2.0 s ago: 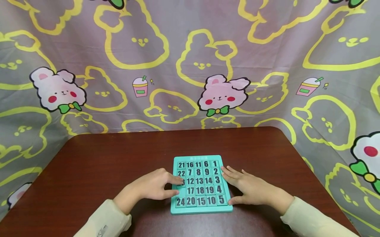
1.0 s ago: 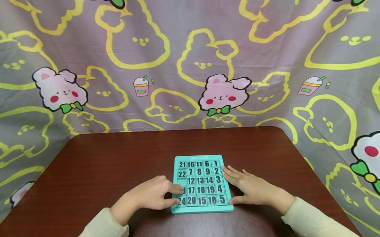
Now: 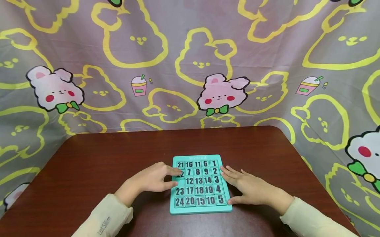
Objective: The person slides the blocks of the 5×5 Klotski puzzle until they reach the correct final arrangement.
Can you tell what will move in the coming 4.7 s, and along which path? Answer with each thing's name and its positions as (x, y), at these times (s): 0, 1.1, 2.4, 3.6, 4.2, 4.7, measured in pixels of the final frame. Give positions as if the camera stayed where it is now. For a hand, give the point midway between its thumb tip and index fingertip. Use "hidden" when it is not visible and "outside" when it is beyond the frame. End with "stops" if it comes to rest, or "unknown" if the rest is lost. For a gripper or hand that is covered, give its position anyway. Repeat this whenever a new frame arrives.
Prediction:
teal number tile 22: (180, 174) (181, 181) stops
teal number tile 21: (180, 165) (180, 165) (181, 170) stops
left hand: (180, 180) (180, 189) (182, 175) (192, 174) (185, 173) (187, 172)

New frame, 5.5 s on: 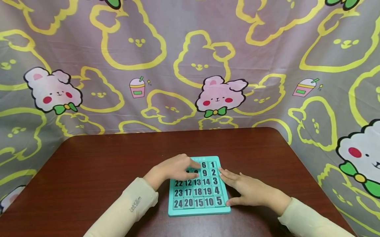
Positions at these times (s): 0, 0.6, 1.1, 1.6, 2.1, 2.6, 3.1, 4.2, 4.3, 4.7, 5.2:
teal number tile 6: (204, 165) (204, 165) (204, 165) (204, 165) (198, 165) (196, 165) hidden hidden hidden hidden hidden
teal number tile 1: (213, 165) (213, 165) (213, 165) (213, 165) (213, 165) (213, 165) (213, 165) (204, 165) stops
left hand: (201, 173) (192, 173) (200, 172) (208, 173) (203, 174) (199, 174) (211, 175) (206, 176) (206, 176) (209, 179) (215, 185)

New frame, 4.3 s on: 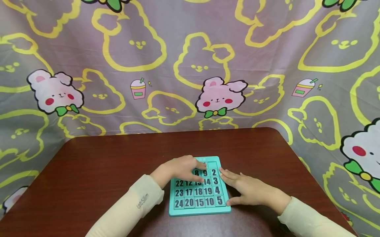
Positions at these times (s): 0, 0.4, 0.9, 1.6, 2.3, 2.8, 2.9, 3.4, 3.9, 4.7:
teal number tile 2: (214, 172) (214, 172) (214, 172) (213, 165) stops
teal number tile 3: (216, 181) (216, 181) (216, 181) (216, 181) (216, 181) (215, 181) (215, 179) (214, 173) stops
left hand: (206, 176) (209, 179) (216, 185) (215, 176) (216, 188) (218, 192) (218, 191) (216, 182) (219, 192) (218, 199)

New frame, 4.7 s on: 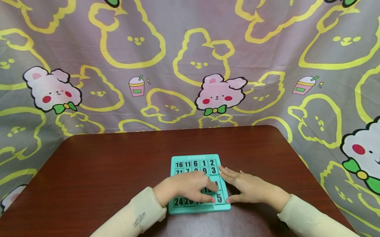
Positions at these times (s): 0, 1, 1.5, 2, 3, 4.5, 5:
teal number tile 4: (216, 186) (215, 178) stops
teal number tile 5: (219, 198) (219, 198) (219, 198) (217, 190) stops
teal number tile 10: hidden hidden hidden hidden (210, 199) (219, 198) (219, 198)
teal number tile 15: hidden hidden hidden hidden hidden (199, 200) (207, 200)
left hand: (218, 197) (218, 201) (221, 212) (219, 202) (209, 208) (197, 210) (205, 210)

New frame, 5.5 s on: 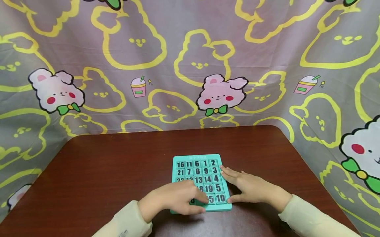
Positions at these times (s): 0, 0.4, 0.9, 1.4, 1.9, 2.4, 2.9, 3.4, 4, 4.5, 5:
teal number tile 20: hidden (190, 200) (190, 200) (199, 199) stops
teal number tile 24: (180, 201) (180, 201) (180, 201) (180, 201) (180, 201) (180, 201) (180, 200) (188, 200) stops
left hand: (208, 209) (194, 207) (191, 209) (199, 208) (202, 207) (184, 205) (182, 210) (190, 210) (186, 201) (182, 198) (182, 205)

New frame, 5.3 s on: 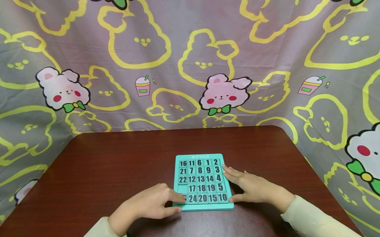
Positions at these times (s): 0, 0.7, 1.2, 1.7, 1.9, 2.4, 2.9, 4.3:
teal number tile 22: (183, 179) (183, 179) (183, 180) (183, 187) stops
teal number tile 21: (183, 171) (183, 171) (183, 171) (183, 171) (183, 171) (183, 171) (182, 171) (183, 180)
left hand: (185, 207) (181, 193) (184, 187) (183, 195) (183, 199) (183, 188) (185, 179) (183, 175)

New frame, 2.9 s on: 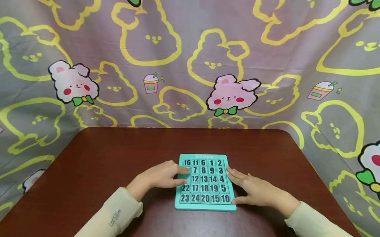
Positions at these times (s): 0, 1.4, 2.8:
teal number tile 21: (186, 170) (187, 179) (187, 179)
teal number tile 16: (187, 163) (187, 163) (187, 170)

